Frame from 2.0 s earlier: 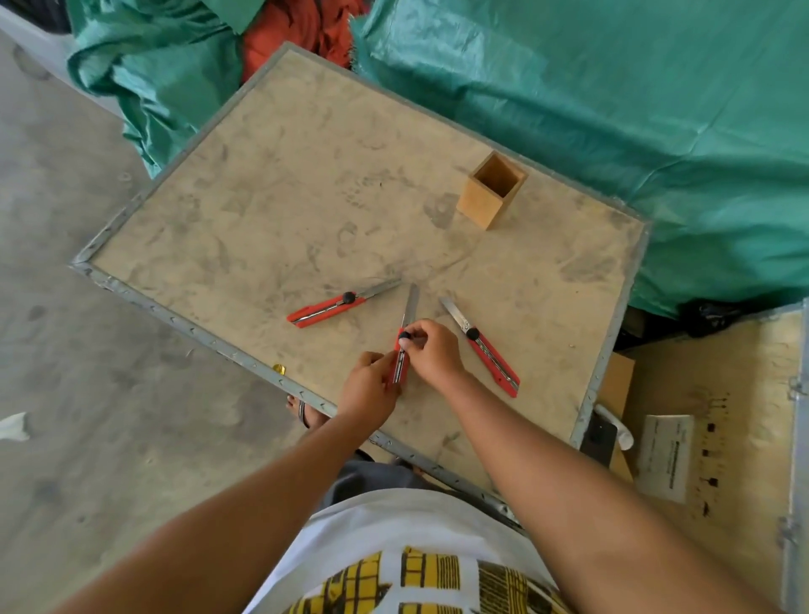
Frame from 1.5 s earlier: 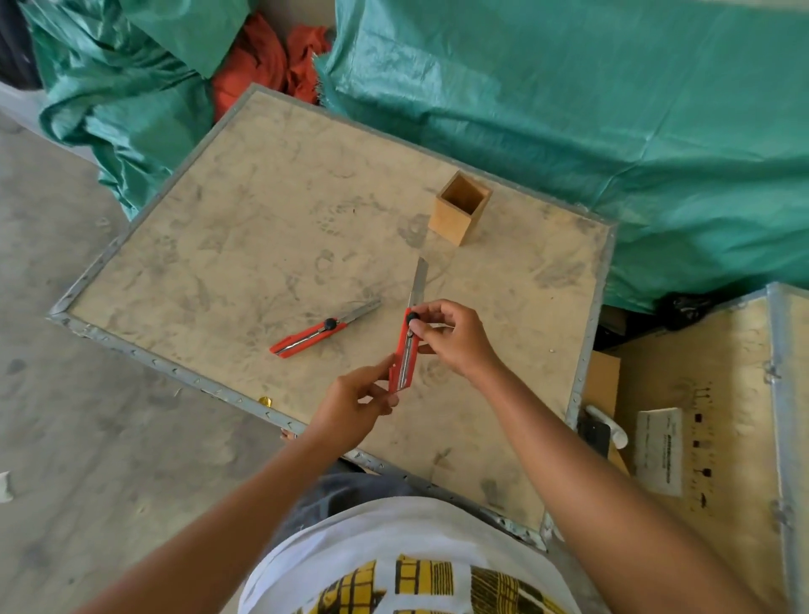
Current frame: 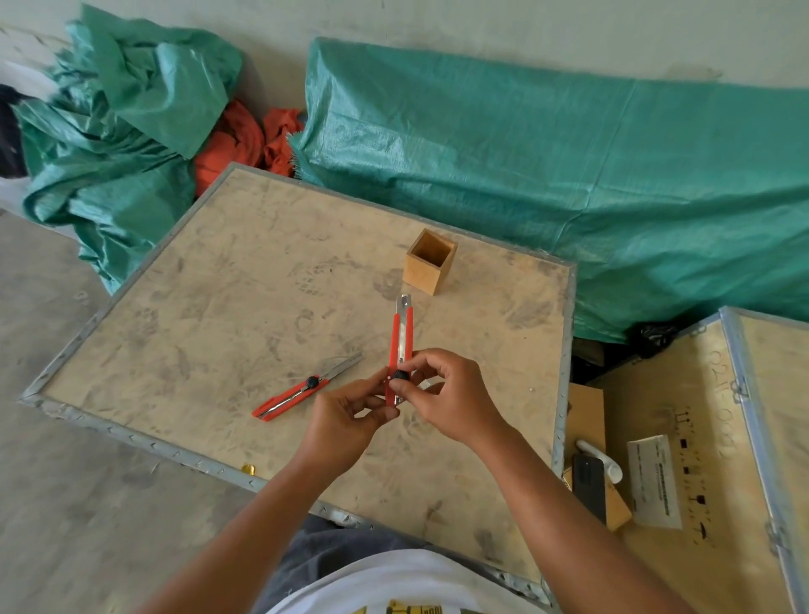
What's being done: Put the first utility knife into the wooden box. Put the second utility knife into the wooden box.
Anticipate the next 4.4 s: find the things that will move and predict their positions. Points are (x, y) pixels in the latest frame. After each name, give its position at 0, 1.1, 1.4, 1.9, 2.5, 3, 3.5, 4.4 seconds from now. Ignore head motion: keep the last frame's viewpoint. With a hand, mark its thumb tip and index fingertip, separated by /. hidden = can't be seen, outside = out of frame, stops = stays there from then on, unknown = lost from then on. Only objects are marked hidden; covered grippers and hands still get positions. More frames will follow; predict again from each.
red utility knife: (401, 348) (453, 231) (443, 249) (447, 243) stops
red utility knife: (297, 392) (297, 392) (297, 392) (297, 392) (305, 394) (302, 400) (344, 339) (446, 286)
left hand: (396, 413)/(392, 368) (426, 255)/(410, 231) (426, 256)/(417, 239) (398, 262)/(389, 248) (283, 404)/(275, 381) (270, 422)/(280, 403) (306, 380)/(316, 340) (432, 357)/(426, 316)
right hand: (394, 382)/(402, 370) (456, 234)/(451, 225) (451, 246)/(447, 236) (429, 266)/(428, 250) (311, 390)/(315, 378) (307, 381)/(312, 377) (349, 315)/(353, 306) (437, 326)/(436, 313)

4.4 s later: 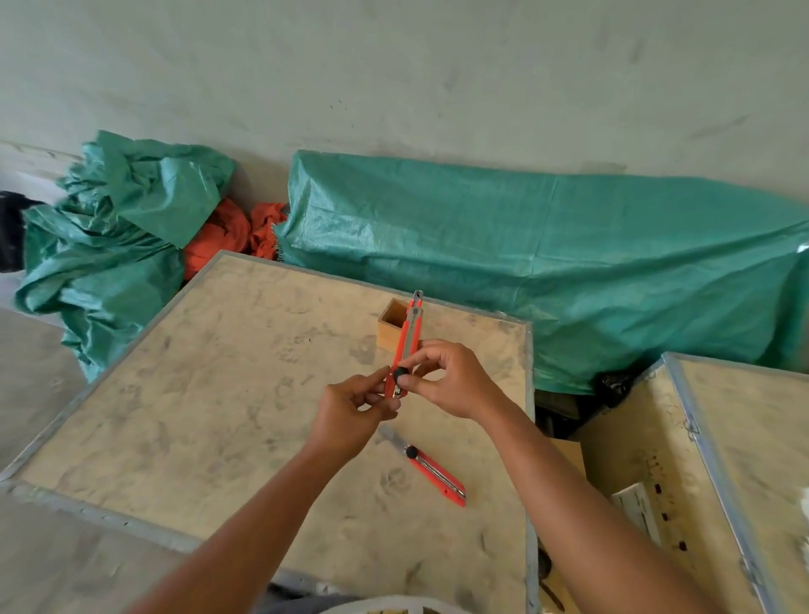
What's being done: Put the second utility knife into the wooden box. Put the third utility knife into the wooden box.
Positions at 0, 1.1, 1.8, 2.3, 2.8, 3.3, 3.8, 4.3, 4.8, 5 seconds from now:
red utility knife: (407, 344) (413, 320) (409, 299) (397, 313) stops
red utility knife: (434, 472) (434, 472) (434, 472) (434, 472) (434, 472) (432, 474) (429, 486) (421, 418) (407, 410) (396, 387)
left hand: (395, 406)/(389, 371) (398, 358)/(396, 328) (398, 327)/(392, 310) (394, 326)/(391, 306) (397, 364)/(390, 352) (393, 433)/(392, 418) (396, 439)/(395, 422) (412, 456)/(414, 436) (393, 448)/(395, 426) (386, 423)/(389, 403)
right hand: (399, 379)/(398, 368) (415, 318)/(414, 310) (412, 300)/(405, 290) (410, 314)/(401, 303) (424, 358)/(418, 346) (416, 457)/(413, 444) (413, 466)/(410, 455) (416, 390)/(420, 377) (409, 398)/(415, 387) (396, 417)/(396, 408)

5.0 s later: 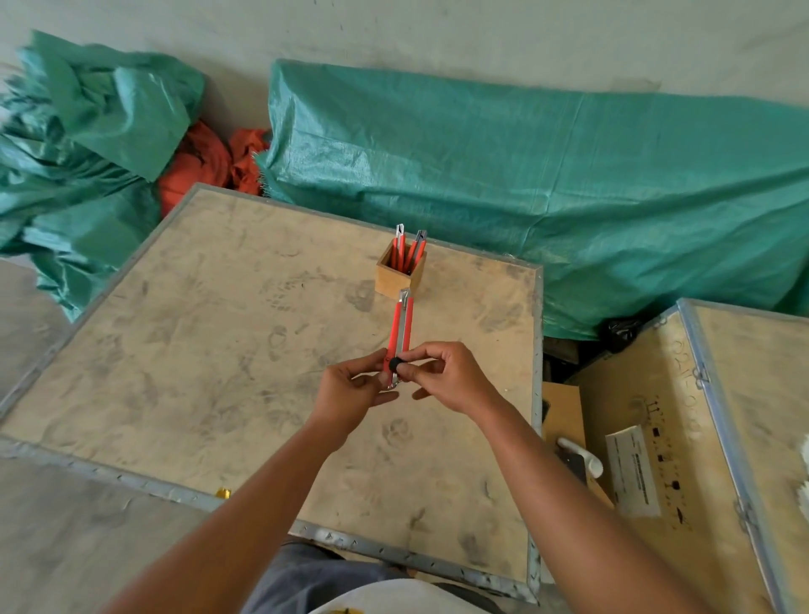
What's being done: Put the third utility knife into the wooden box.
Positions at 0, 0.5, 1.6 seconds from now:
red utility knife: (399, 339) (395, 320) (421, 235)
left hand: (389, 378)/(392, 356) (383, 362)/(387, 337) (390, 266)/(393, 249)
right hand: (400, 371)/(400, 361) (391, 352)/(390, 336) (426, 243)/(423, 223)

